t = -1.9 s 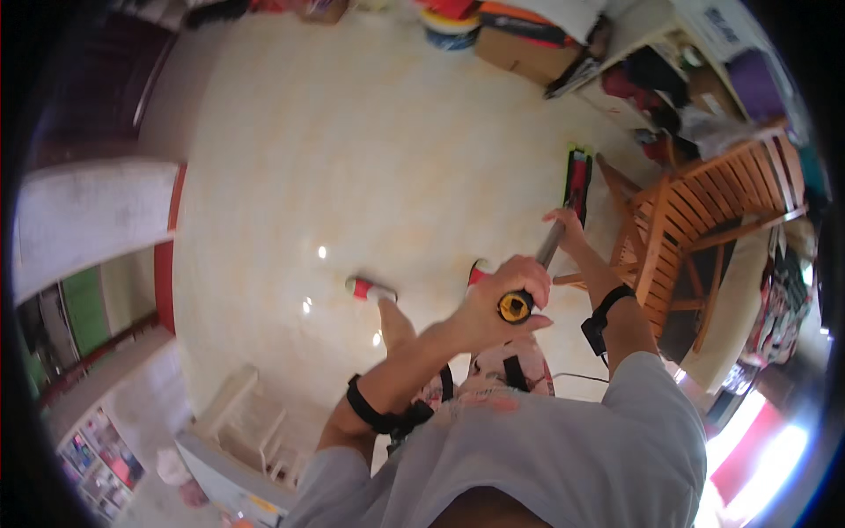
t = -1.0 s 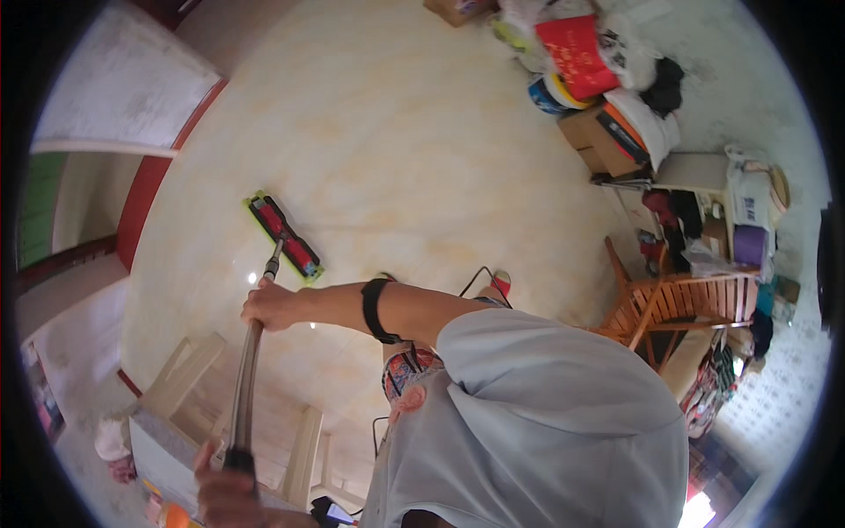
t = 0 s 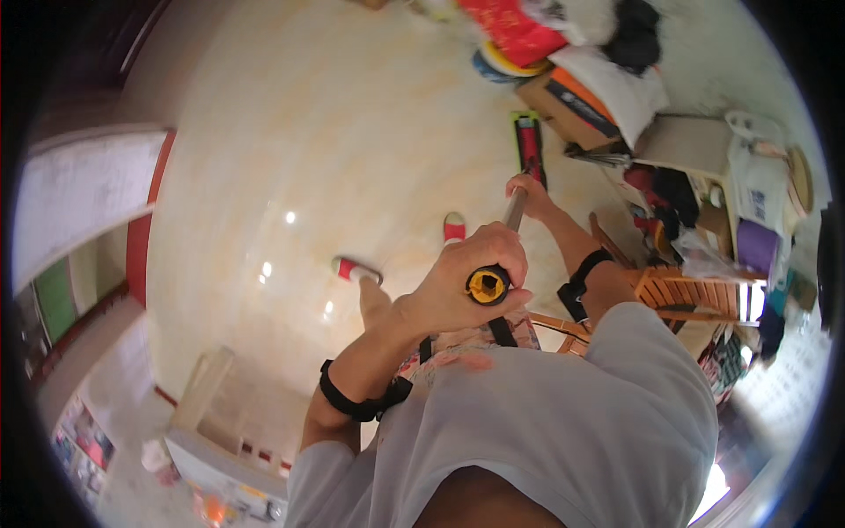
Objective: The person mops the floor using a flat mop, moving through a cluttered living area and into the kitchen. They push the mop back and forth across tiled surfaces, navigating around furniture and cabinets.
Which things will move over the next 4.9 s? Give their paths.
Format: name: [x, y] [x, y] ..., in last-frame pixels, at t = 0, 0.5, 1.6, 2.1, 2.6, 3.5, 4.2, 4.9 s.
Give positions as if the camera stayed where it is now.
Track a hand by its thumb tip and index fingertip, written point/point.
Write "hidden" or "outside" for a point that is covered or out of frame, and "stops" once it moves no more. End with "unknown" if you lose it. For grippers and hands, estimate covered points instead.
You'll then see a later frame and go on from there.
flat mop with red and green head and metal pole: [514, 211] [194, 333] [429, 78] [168, 263] [125, 292] [215, 56] [107, 266] [181, 10]
left hand: [529, 296]/[516, 283] [179, 426]/[164, 430] [444, 83]/[404, 44] [96, 355]/[89, 363] [68, 402]/[65, 399] [117, 87]/[102, 98] [53, 286]/[54, 297] unknown
right hand: [509, 194]/[510, 196] [222, 317]/[220, 319] [438, 90]/[439, 91] [220, 258]/[219, 254] [170, 290]/[168, 292] [280, 65]/[273, 64] [151, 267]/[151, 270] [237, 16]/[234, 16]

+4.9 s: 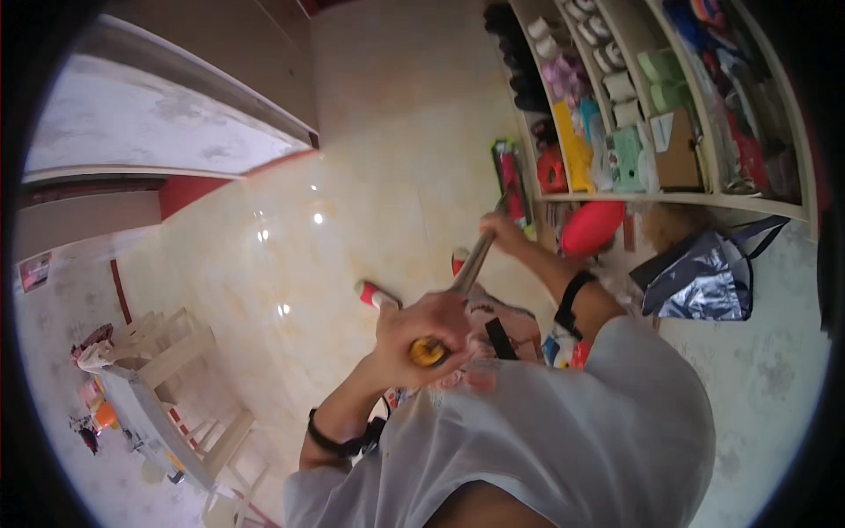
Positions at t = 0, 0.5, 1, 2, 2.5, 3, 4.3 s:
flat mop with red and green head and metal pole: [477, 257] [285, 289] [218, 304] [423, 68] [321, 228] [266, 339] [179, 346]
left hand: [468, 354]/[454, 348] [192, 397]/[185, 397] [188, 379]/[167, 371] [406, 45]/[387, 38] [287, 327]/[272, 346] [200, 466]/[191, 458] [161, 411]/[147, 403]
right hand: [481, 235]/[481, 234] [306, 282]/[306, 279] [244, 295]/[239, 295] [440, 84]/[439, 83] [351, 229]/[350, 225] [294, 329]/[292, 331] [208, 320]/[205, 321]

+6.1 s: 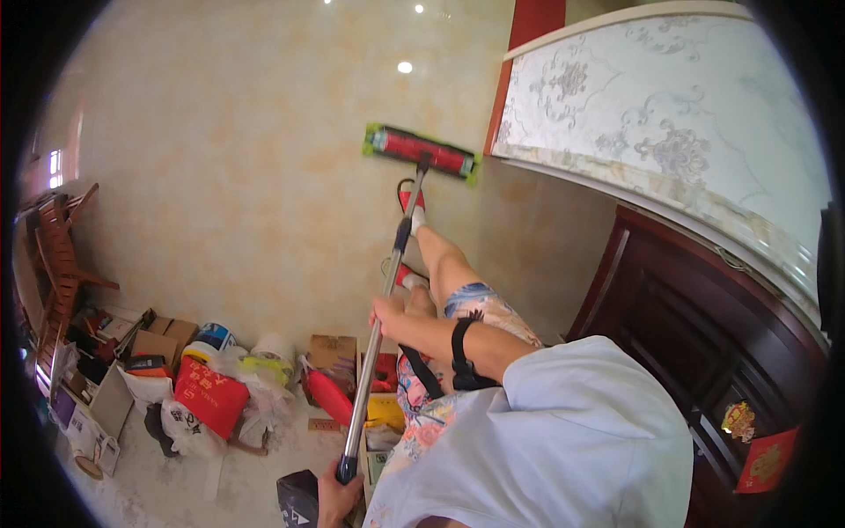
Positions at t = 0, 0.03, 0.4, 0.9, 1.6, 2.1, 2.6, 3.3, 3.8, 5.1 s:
flat mop with red and green head and metal pole: [378, 333] [377, 330] [419, 141] [440, 18] [187, 141] outside outside hidden hidden hidden
left hand: [363, 479]/[352, 471] [364, 470]/[353, 462] [403, 277]/[392, 275] [408, 73]/[392, 86] [58, 303]/[58, 304] outside unknown
right hand: [372, 298]/[373, 304] [373, 289]/[375, 295] [417, 112]/[417, 113] [439, 7]/[442, 13] [166, 156]/[163, 165] outside outside [127, 75]/[116, 81] [159, 26]/[152, 28] outside

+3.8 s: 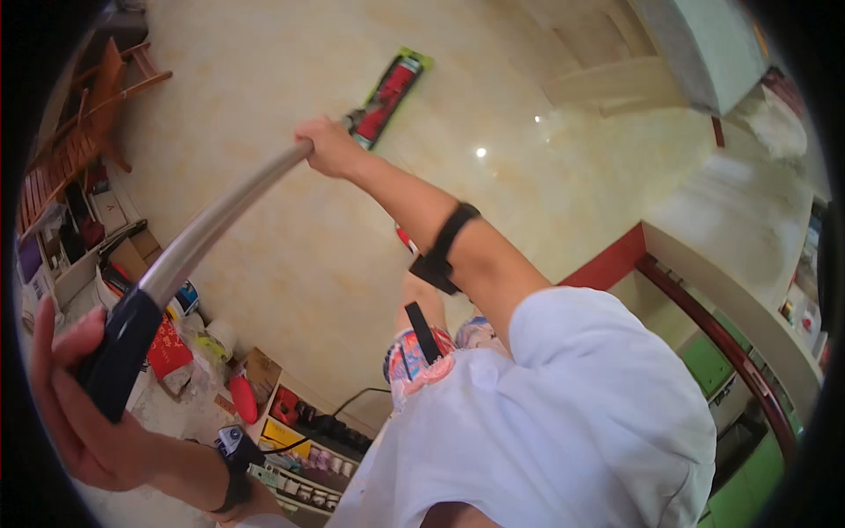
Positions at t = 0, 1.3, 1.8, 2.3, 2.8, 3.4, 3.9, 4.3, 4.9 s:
flat mop with red and green head and metal pole: [271, 173] [494, 217] [613, 231] [643, 330] [596, 335] [638, 348] [531, 396] [340, 418] [300, 458]
left hand: [52, 376]/[42, 302] [459, 467]/[508, 465] [706, 393]/[736, 362] [672, 389]/[685, 383] [660, 393]/[660, 389] [655, 450]/[665, 449] outside [270, 515]/[266, 520] outside
right hand: [312, 150]/[303, 145] [477, 162]/[470, 158] [538, 183]/[542, 178] [611, 305]/[612, 304] [610, 309]/[606, 306] [611, 301]/[609, 296] [523, 304]/[515, 302] [394, 341]/[387, 337] [324, 399]/[319, 399]

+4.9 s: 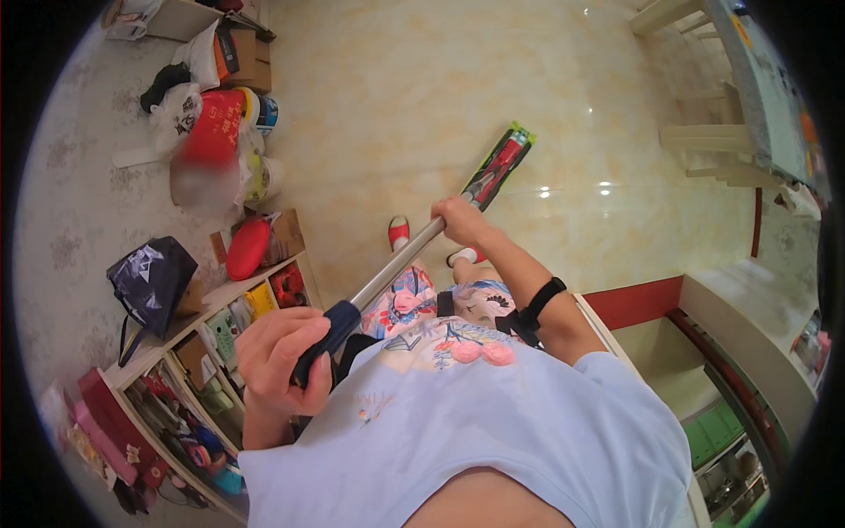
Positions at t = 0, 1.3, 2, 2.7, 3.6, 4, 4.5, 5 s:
flat mop with red and green head and metal pole: [421, 239] [618, 262] [681, 209] [729, 209] [781, 234] [797, 233] [798, 237] [797, 248]
left hand: [320, 352]/[320, 323] [602, 266]/[616, 263] [705, 167]/[708, 171] [793, 232]/[786, 223] [812, 237]/[818, 232] [816, 244]/[820, 240] [814, 247]/[816, 246] [817, 263]/[816, 262]
right hand: [446, 223]/[438, 221] [616, 265]/[617, 263] [653, 231]/[651, 226] [684, 192]/[684, 190] [749, 231]/[751, 229] [774, 223]/[777, 224] [780, 228]/[782, 228] [776, 236]/[778, 236]

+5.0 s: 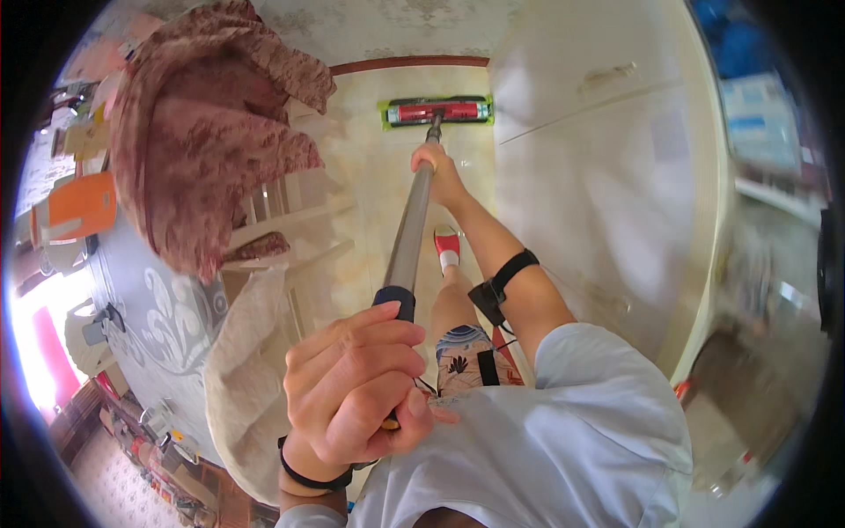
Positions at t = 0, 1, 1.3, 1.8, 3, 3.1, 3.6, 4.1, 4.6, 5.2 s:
flat mop with red and green head and metal pole: [419, 198] [394, 488] [367, 445] [338, 288] [385, 508] [379, 505] [343, 431] [360, 445] [409, 470] [418, 462]
left hand: [406, 375]/[399, 381] outside outside [346, 449]/[335, 458] outside outside outside outside outside outside
right hand: [418, 169]/[417, 169] [402, 423]/[403, 420] [370, 355]/[370, 360] [351, 238]/[348, 240] [392, 448]/[390, 450] [380, 445]/[379, 447] [334, 375]/[333, 378] [362, 402]/[358, 404] [419, 413]/[414, 416] [411, 380]/[410, 386]

